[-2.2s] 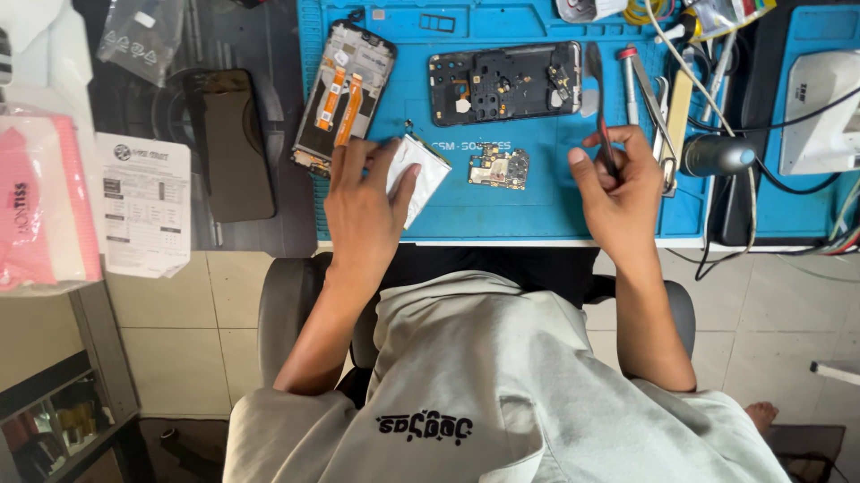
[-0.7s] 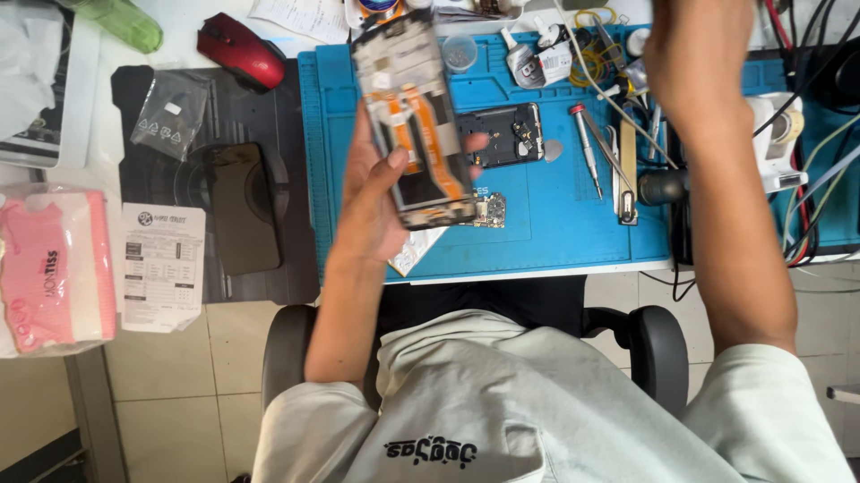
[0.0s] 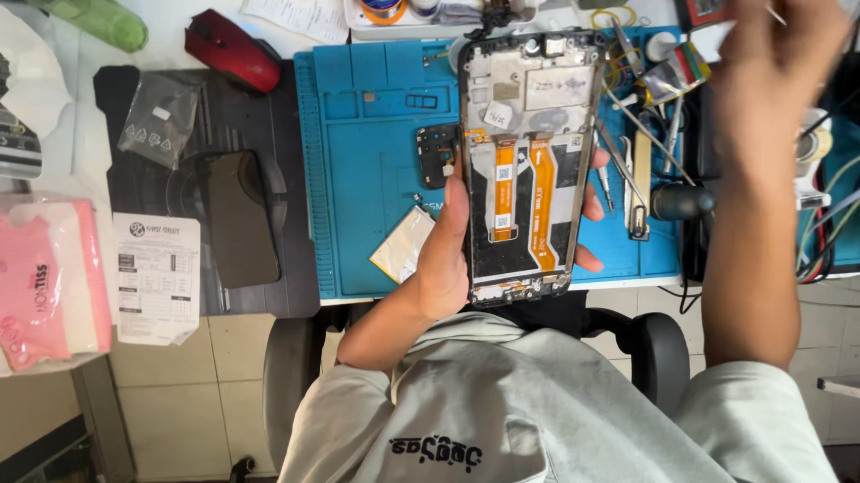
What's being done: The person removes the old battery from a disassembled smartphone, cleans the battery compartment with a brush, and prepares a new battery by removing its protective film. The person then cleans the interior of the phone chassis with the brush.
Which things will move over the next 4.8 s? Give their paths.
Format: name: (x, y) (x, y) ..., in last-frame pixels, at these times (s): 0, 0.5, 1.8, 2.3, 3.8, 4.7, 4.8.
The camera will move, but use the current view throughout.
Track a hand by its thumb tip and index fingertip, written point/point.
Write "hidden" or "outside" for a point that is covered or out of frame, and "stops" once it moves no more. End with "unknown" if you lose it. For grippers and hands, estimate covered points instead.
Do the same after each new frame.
phone chassis with orange flex cables: (525, 168) (541, 178) (549, 207) (553, 218) (572, 232) (567, 230) (563, 224)
black and red toothbrush: hidden (682, 152) (657, 261) (672, 255) (680, 257) (656, 269) (636, 281)
left hand: (446, 182)/(561, 143) (459, 193)/(567, 143) (514, 246)/(556, 172) (505, 273)/(561, 203) (518, 297)/(568, 227) (511, 284)/(560, 196) (508, 270)/(557, 187)
right hand: outside/(732, 11) (695, 144)/(699, 115) (663, 267)/(654, 260) (699, 288)/(676, 265) (697, 289)/(664, 263) (685, 310)/(639, 265) (677, 305)/(635, 276)

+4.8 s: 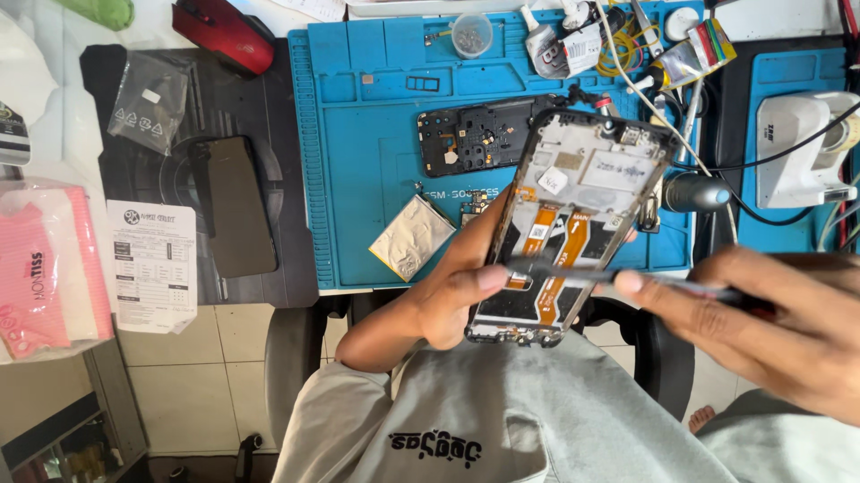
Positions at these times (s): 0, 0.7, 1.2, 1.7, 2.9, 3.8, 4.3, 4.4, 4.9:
phone chassis with orange flex cables: (567, 224) (565, 215) (576, 217) (579, 223) (572, 232) (422, 164) (387, 141) (412, 123) (449, 82)
black and red toothbrush: (642, 282) (681, 268) (683, 287) (708, 253) (707, 272) (702, 207) (520, 141) (499, 136) (544, 50)
left hand: (507, 274)/(562, 182) (506, 251)/(566, 180) (511, 253)/(566, 182) (515, 255)/(571, 190) (468, 275)/(583, 212) (375, 168)/(428, 123) (367, 130)/(363, 98) (370, 115)/(374, 81) (423, 74)/(412, 6)
right hand: (684, 308)/(643, 278) (719, 304)/(685, 259) (715, 318)/(671, 277) (725, 307)/(689, 257) (731, 320)/(702, 272) (698, 232)/(692, 207) (536, 161)/(523, 148) (522, 146)/(505, 127) (582, 71)/(540, 55)

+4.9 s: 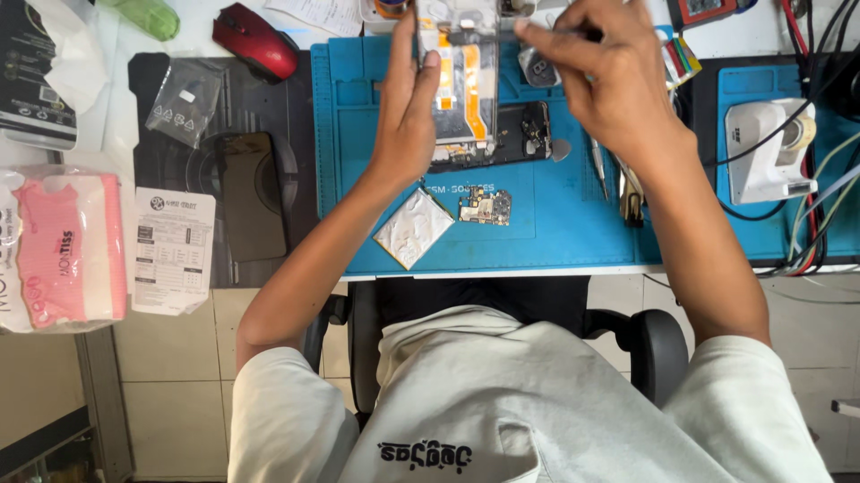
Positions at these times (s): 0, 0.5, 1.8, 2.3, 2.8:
phone chassis with orange flex cables: (457, 70) (469, 53) (472, 57) (471, 63) (472, 68)
black and red toothbrush: (535, 32) (534, 44) (536, 52) (529, 67) (518, 63)
left hand: (436, 60)/(429, 7) (445, 57)/(440, 6) (449, 63)/(447, 13) (443, 65)/(445, 17) (429, 72)/(442, 21)
right hand: (567, 53)/(531, 33) (570, 49)/(537, 28) (571, 60)/(540, 29) (563, 69)/(537, 50) (553, 67)/(517, 44)

